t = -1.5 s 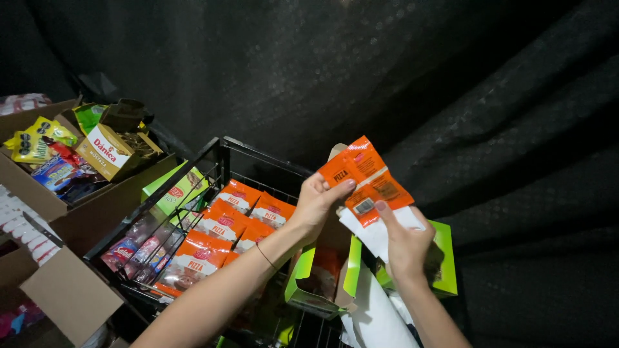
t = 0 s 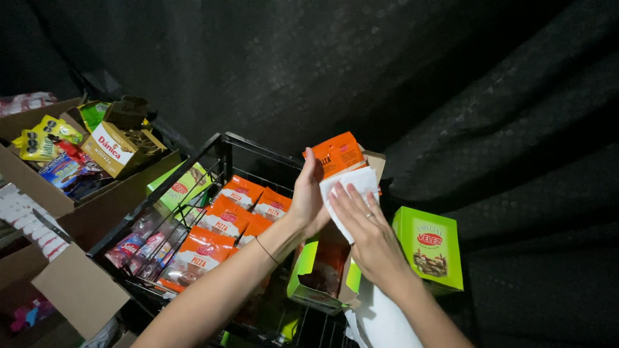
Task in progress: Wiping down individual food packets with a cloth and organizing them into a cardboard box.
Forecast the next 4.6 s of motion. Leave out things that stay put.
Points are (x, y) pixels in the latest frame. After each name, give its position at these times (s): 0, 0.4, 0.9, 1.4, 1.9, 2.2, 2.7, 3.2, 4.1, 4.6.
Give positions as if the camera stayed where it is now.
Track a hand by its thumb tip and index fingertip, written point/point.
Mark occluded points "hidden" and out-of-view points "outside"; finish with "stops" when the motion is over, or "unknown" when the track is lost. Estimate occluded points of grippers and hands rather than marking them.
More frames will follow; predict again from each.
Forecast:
white paper towel cloth: (350, 196) (369, 190) (352, 199) (358, 195) (381, 185) (382, 188) (378, 189) (368, 197) (353, 236) (363, 206)
orange pizza seasoning packet: (340, 169) (341, 175) (343, 172) (355, 178) (355, 204) (351, 193) (340, 179) (345, 198) (334, 259) (335, 264)
left hand: (306, 148)/(354, 153) (306, 151)/(351, 153) (317, 159)/(356, 166) (323, 160)/(365, 168) (350, 174)/(378, 180) (328, 162)/(361, 172) (305, 153)/(335, 142) (349, 176)/(366, 158) (342, 172)/(341, 160) (336, 164)/(336, 152)
right hand: (367, 235)/(333, 195) (379, 228)/(354, 182) (359, 236)/(333, 198) (360, 233)/(339, 191) (378, 222)/(369, 176) (383, 218)/(369, 175) (390, 206)/(388, 173) (365, 211)/(363, 193) (335, 235)/(339, 220) (365, 211)/(365, 201)

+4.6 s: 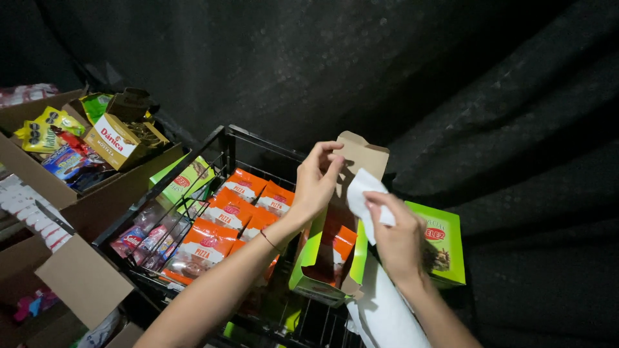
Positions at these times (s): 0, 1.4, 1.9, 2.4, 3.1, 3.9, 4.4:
white paper towel cloth: (368, 200) (365, 196) (364, 195) (359, 231) (369, 194) (356, 196) (349, 192)
orange pizza seasoning packet: (260, 225) (267, 226) (311, 175) (342, 178) (333, 173) (330, 167) (333, 165)
left hand: (341, 158)/(341, 145) (278, 203)/(274, 196) (309, 144)/(304, 141) (337, 164)/(345, 157) (324, 157)/(342, 168) (315, 156)/(344, 162) (324, 162)/(347, 167)
right hand: (369, 204)/(370, 194) (377, 214)/(362, 203) (356, 210)/(364, 186) (360, 207)/(354, 208) (371, 217)/(361, 183) (367, 225)/(345, 190) (363, 227)/(341, 193)

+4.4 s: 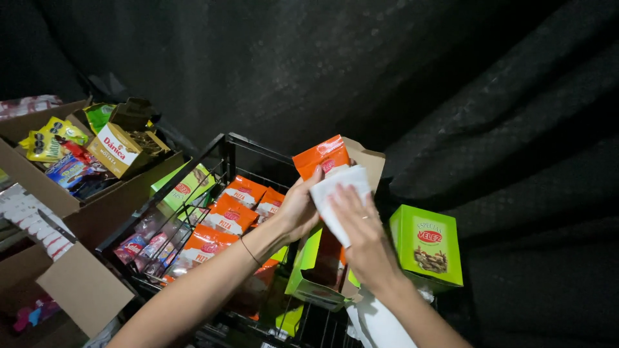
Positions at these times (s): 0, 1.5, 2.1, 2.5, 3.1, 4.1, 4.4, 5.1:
white paper towel cloth: (340, 196) (353, 189) (360, 189) (351, 195) (359, 204) (394, 198) (349, 207) (389, 189)
orange pizza seasoning packet: (325, 169) (361, 197) (340, 193) (332, 173) (345, 175) (328, 173) (326, 170) (334, 178)
left hand: (317, 167)/(340, 171) (332, 181)/(356, 186) (319, 171)/(348, 167) (299, 159)/(335, 151) (341, 184)/(341, 154) (314, 165)/(337, 163) (316, 165)/(342, 167) (319, 168)/(343, 166)
right hand: (355, 231)/(333, 197) (359, 231)/(341, 181) (362, 221)/(357, 178) (335, 226)/(348, 188) (362, 219)/(362, 188) (394, 198)/(395, 198) (352, 224)/(344, 211) (394, 200)/(385, 181)

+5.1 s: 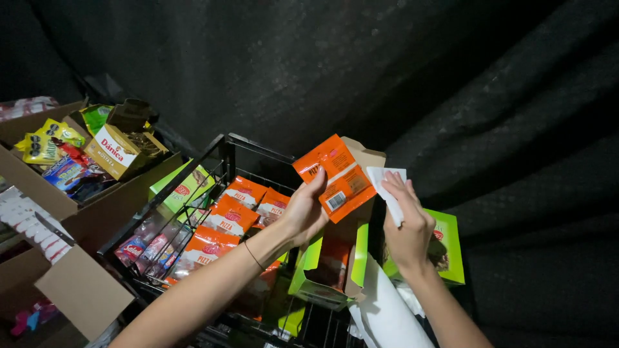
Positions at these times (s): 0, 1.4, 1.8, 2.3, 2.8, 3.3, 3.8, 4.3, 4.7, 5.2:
white paper towel cloth: (389, 189) (372, 191) (343, 201) (366, 189) (365, 185) (375, 194) (371, 208) (406, 215) (398, 263) (357, 271)
orange pizza seasoning packet: (335, 178) (340, 191) (352, 189) (344, 213) (345, 210) (340, 191) (358, 194) (368, 197) (362, 243) (337, 260)
left hand: (319, 168)/(343, 167) (314, 167)/(349, 171) (315, 169)/(358, 182) (342, 185)/(367, 190) (337, 184)/(357, 187) (320, 167)/(341, 153) (345, 195)/(353, 157) (345, 192)/(346, 171) (341, 193)/(339, 168) (332, 180)/(330, 163)
right hand: (394, 200)/(385, 180) (383, 223)/(370, 178) (351, 232)/(329, 193) (368, 222)/(356, 178) (374, 216)/(366, 172) (393, 214)/(374, 183) (347, 213)/(364, 182) (382, 199)/(390, 188) (380, 223)/(382, 230) (336, 243)/(348, 240)

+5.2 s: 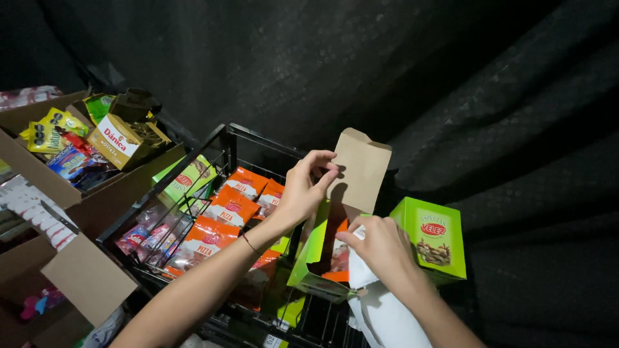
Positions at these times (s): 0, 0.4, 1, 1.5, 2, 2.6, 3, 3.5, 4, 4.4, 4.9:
white paper towel cloth: (361, 265) (380, 221) (370, 204) (372, 201) (386, 214) (396, 182) (367, 188) (356, 187) (359, 181) (358, 180) (381, 180)
orange pizza seasoning packet: (230, 210) (230, 210) (239, 212) (311, 178) (371, 178) (339, 161) (333, 166) (327, 161) (331, 170) (344, 171) (349, 183)
left hand: (336, 173)/(334, 155) (315, 168)/(314, 154) (244, 181)/(238, 178) (300, 154)/(301, 144) (353, 146)/(354, 137) (324, 147)/(349, 157) (322, 150)/(349, 158) (319, 152)/(350, 156) (326, 156)/(349, 160) (320, 156)/(359, 161) (322, 156)/(356, 162)
right hand: (339, 237)/(352, 233) (373, 205)/(383, 191) (377, 204)/(377, 193) (393, 199)/(381, 186) (380, 193)/(375, 179) (405, 186)/(405, 172) (373, 213)/(356, 184) (358, 220)/(344, 189) (374, 212)/(351, 179) (352, 215)/(338, 176) (385, 193)/(393, 160)

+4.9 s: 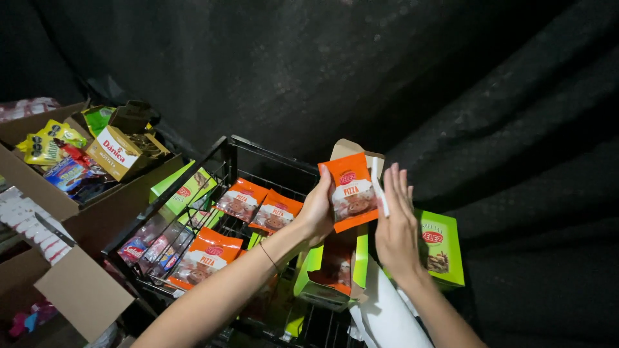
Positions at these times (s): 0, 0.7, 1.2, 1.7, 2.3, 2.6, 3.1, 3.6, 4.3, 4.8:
white paper towel cloth: (380, 189) (376, 181) (360, 196) (356, 198) (374, 223) (374, 231) (381, 217) (352, 216) (352, 213) (395, 191)
orange pizza seasoning packet: (351, 191) (350, 207) (350, 188) (342, 177) (367, 179) (358, 181) (336, 169) (342, 172) (341, 172) (344, 179)
left hand: (323, 166)/(355, 171) (342, 177)/(368, 195) (326, 170)/(356, 179) (320, 164)/(354, 169) (354, 185)/(337, 147) (359, 191)/(362, 181) (334, 167)/(346, 163) (335, 169)/(352, 165) (328, 164)/(352, 165) (337, 170)/(355, 169)
right hand: (385, 201)/(391, 170) (365, 209)/(365, 172) (349, 230)/(340, 191) (326, 238)/(343, 191) (371, 204)/(369, 198) (370, 205)/(370, 199) (379, 202)/(383, 197) (346, 229)/(338, 216) (351, 228)/(339, 213) (393, 203)/(384, 186)

